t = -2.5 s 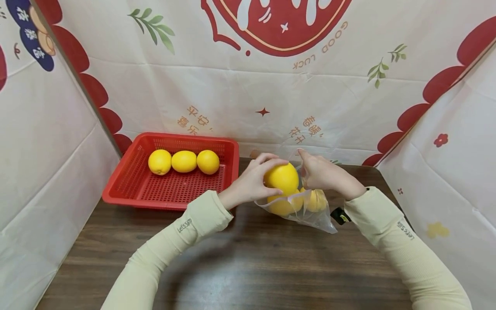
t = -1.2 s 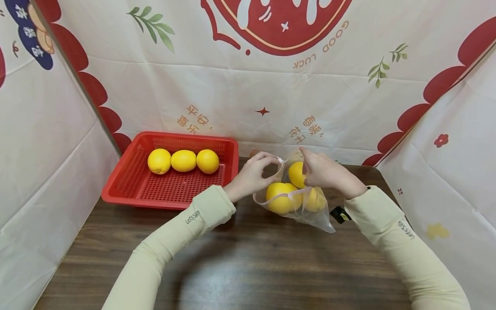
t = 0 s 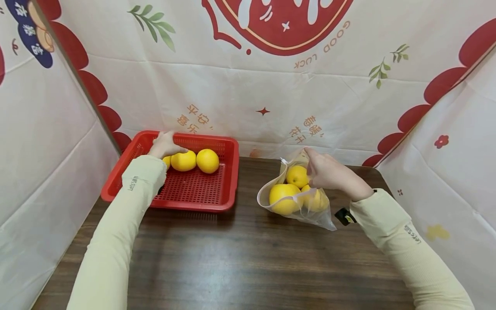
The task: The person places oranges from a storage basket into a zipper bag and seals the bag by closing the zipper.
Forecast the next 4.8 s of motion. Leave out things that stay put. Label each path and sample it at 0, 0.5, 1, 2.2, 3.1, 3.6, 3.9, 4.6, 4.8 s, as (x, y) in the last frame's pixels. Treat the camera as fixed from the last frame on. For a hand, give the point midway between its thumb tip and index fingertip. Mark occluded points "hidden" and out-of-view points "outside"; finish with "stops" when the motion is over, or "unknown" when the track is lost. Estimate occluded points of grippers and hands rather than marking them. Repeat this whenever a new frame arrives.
orange: (165, 162) (162, 163) (162, 159) (161, 153) (196, 146) (240, 158) (262, 165) (290, 183) (291, 184)
left hand: (191, 141) (172, 147) (168, 153) (170, 149) (206, 144) (250, 157) (272, 166) (301, 185) (299, 188)

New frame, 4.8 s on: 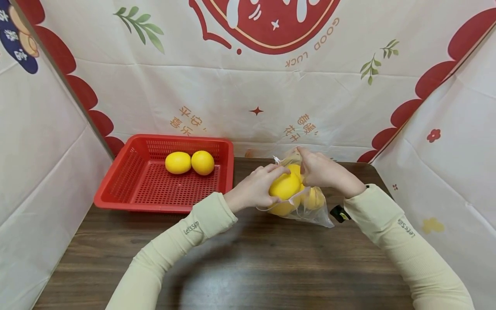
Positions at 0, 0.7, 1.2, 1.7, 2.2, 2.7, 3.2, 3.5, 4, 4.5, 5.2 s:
orange: (284, 183) (289, 178) (297, 170) stops
orange: (178, 163) (178, 163) (178, 163) (178, 163) (178, 163) (182, 162) (182, 161) (182, 161) (183, 162) (174, 161) (203, 149)
left hand: (293, 187) (294, 176) (281, 166) (243, 146) (203, 142) (189, 152) (193, 158) (191, 159) (193, 160) (185, 159) (215, 148)

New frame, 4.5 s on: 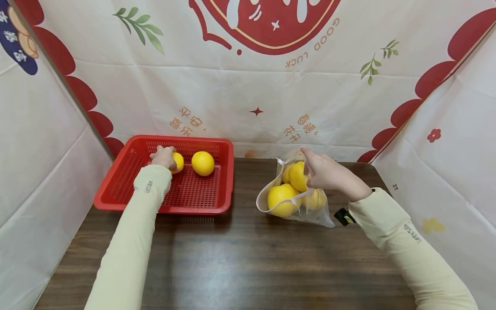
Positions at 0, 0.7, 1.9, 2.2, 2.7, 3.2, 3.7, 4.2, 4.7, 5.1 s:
orange: (174, 162) (203, 150) (288, 186) (286, 184) (290, 185) (293, 182) (299, 176) stops
left hand: (185, 160) (216, 149) (297, 181) (297, 181) (298, 188) (300, 176) (250, 145) (214, 148) (215, 154) (217, 158)

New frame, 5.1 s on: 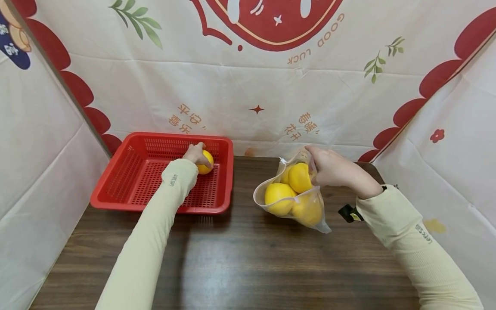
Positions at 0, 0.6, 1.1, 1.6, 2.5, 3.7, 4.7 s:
orange: (204, 162) (204, 162) (212, 152) (243, 156) (289, 184) (296, 183) (296, 183)
clear plastic zipper bag: (295, 191) (295, 191) (296, 192) (296, 192) (297, 196) (296, 194) (279, 197)
left hand: (216, 157) (216, 160) (223, 149) (255, 154) (301, 182) (293, 172) (265, 166)
right hand: (317, 163) (318, 163) (318, 164) (318, 163) (316, 163) (318, 166) (324, 193)

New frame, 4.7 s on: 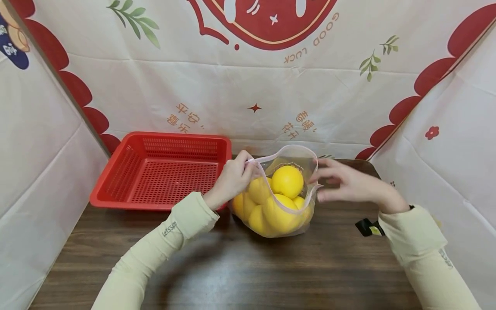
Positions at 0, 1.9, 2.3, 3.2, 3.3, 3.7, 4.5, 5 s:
orange: (288, 182) (295, 189) (293, 187) (290, 194) stops
left hand: (262, 163) (246, 159) (249, 161) (246, 168) stops
right hand: (320, 190) (335, 163) (340, 168) (289, 157) (269, 158) (244, 169) (267, 169) (294, 169)

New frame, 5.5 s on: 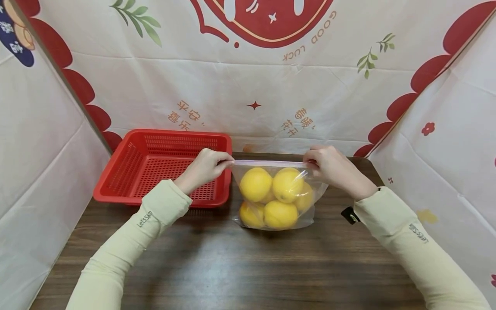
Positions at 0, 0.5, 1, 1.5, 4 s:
left hand: (243, 165) (243, 164) (245, 161) (247, 154) unknown
right hand: (316, 165) (340, 164) (347, 166) (347, 171) (296, 158)

